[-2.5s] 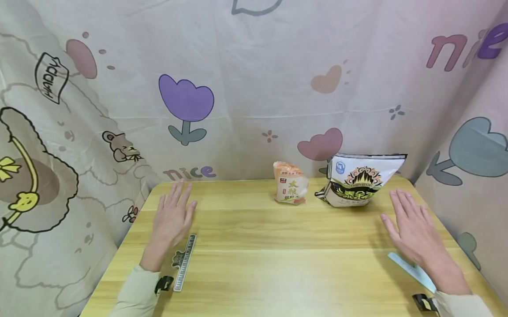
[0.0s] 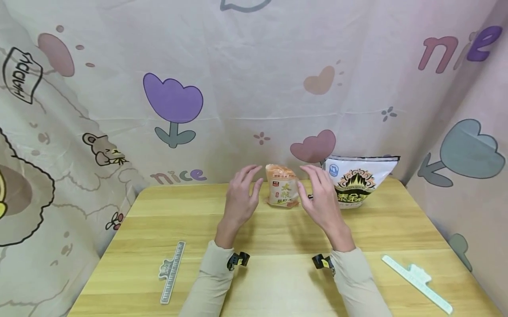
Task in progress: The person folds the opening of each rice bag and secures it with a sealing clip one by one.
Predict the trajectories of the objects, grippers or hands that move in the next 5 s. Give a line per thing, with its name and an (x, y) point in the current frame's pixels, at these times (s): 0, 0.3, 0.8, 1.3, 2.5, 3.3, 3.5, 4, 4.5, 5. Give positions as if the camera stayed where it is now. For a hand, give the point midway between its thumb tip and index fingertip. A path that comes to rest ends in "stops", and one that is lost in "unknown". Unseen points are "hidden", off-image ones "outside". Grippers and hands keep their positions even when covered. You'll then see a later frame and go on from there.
small orange and white rice bag: (282, 187) (282, 187) (280, 188) (278, 188) (266, 209) (261, 213) (261, 212) (263, 214) stops
left hand: (257, 173) (262, 170) (270, 165) (271, 171) (258, 195) (249, 196) (251, 197) (259, 196) stops
right hand: (296, 175) (290, 173) (283, 169) (278, 172) (266, 197) (259, 200) (259, 200) (263, 200) (266, 203) (277, 210)

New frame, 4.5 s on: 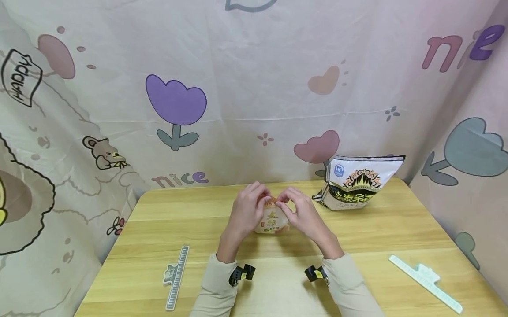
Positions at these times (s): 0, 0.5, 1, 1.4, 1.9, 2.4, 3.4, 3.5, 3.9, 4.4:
right hand: (272, 205) (283, 212) (286, 218) (274, 205) (267, 205) (269, 205) (283, 215) (284, 216) (284, 215) (267, 204)

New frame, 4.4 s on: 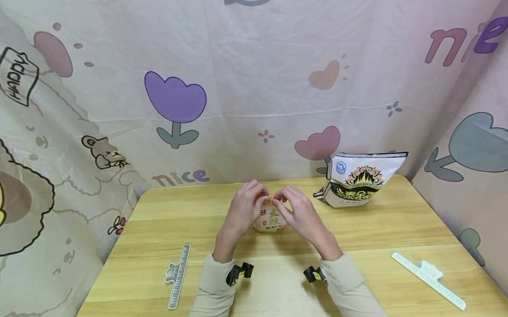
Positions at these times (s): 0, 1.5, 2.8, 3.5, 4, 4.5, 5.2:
right hand: (269, 202) (286, 215) (285, 214) (297, 215) (316, 227) (337, 236) (367, 247)

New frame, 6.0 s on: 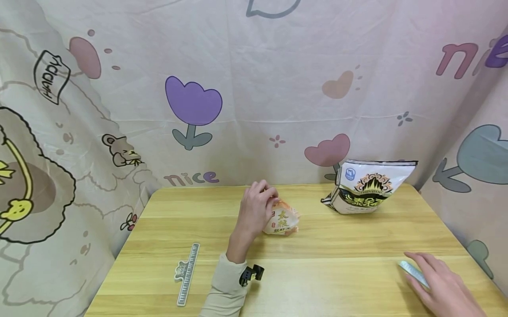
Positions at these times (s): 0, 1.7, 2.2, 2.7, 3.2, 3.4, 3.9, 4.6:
mint green sealing clip: (423, 278) (433, 284) (434, 284) (436, 286) (437, 286) (435, 284) (425, 275) (418, 269)
right hand: (404, 269) (432, 285) (431, 287) (436, 284) (435, 284) (432, 283) (420, 274) (412, 266)

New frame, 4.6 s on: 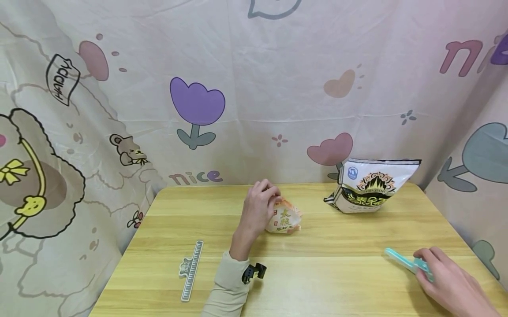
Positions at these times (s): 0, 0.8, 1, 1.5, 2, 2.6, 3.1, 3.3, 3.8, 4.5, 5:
mint green sealing clip: (417, 267) (407, 256) (404, 254) (396, 248) (388, 243) (381, 239) (374, 232) (371, 231) (360, 224) (349, 217) (341, 211)
right hand: (415, 266) (405, 256) (401, 253) (393, 249) (385, 244) (378, 239) (371, 233) (368, 231) (358, 226) (347, 218) (338, 214)

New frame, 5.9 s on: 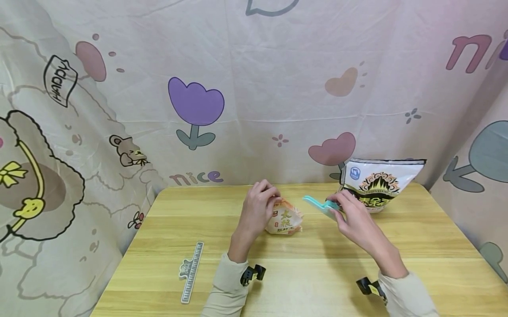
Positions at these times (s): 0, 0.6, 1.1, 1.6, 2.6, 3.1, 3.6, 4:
mint green sealing clip: (327, 207) (318, 205) (311, 202) (304, 202) (298, 205) (296, 205) stops
left hand: (277, 200) (277, 200) (277, 200) (277, 200) (274, 199) (267, 197) stops
right hand: (326, 207) (317, 203) (312, 201) (307, 201) (301, 203) (299, 203) (296, 203) (294, 203)

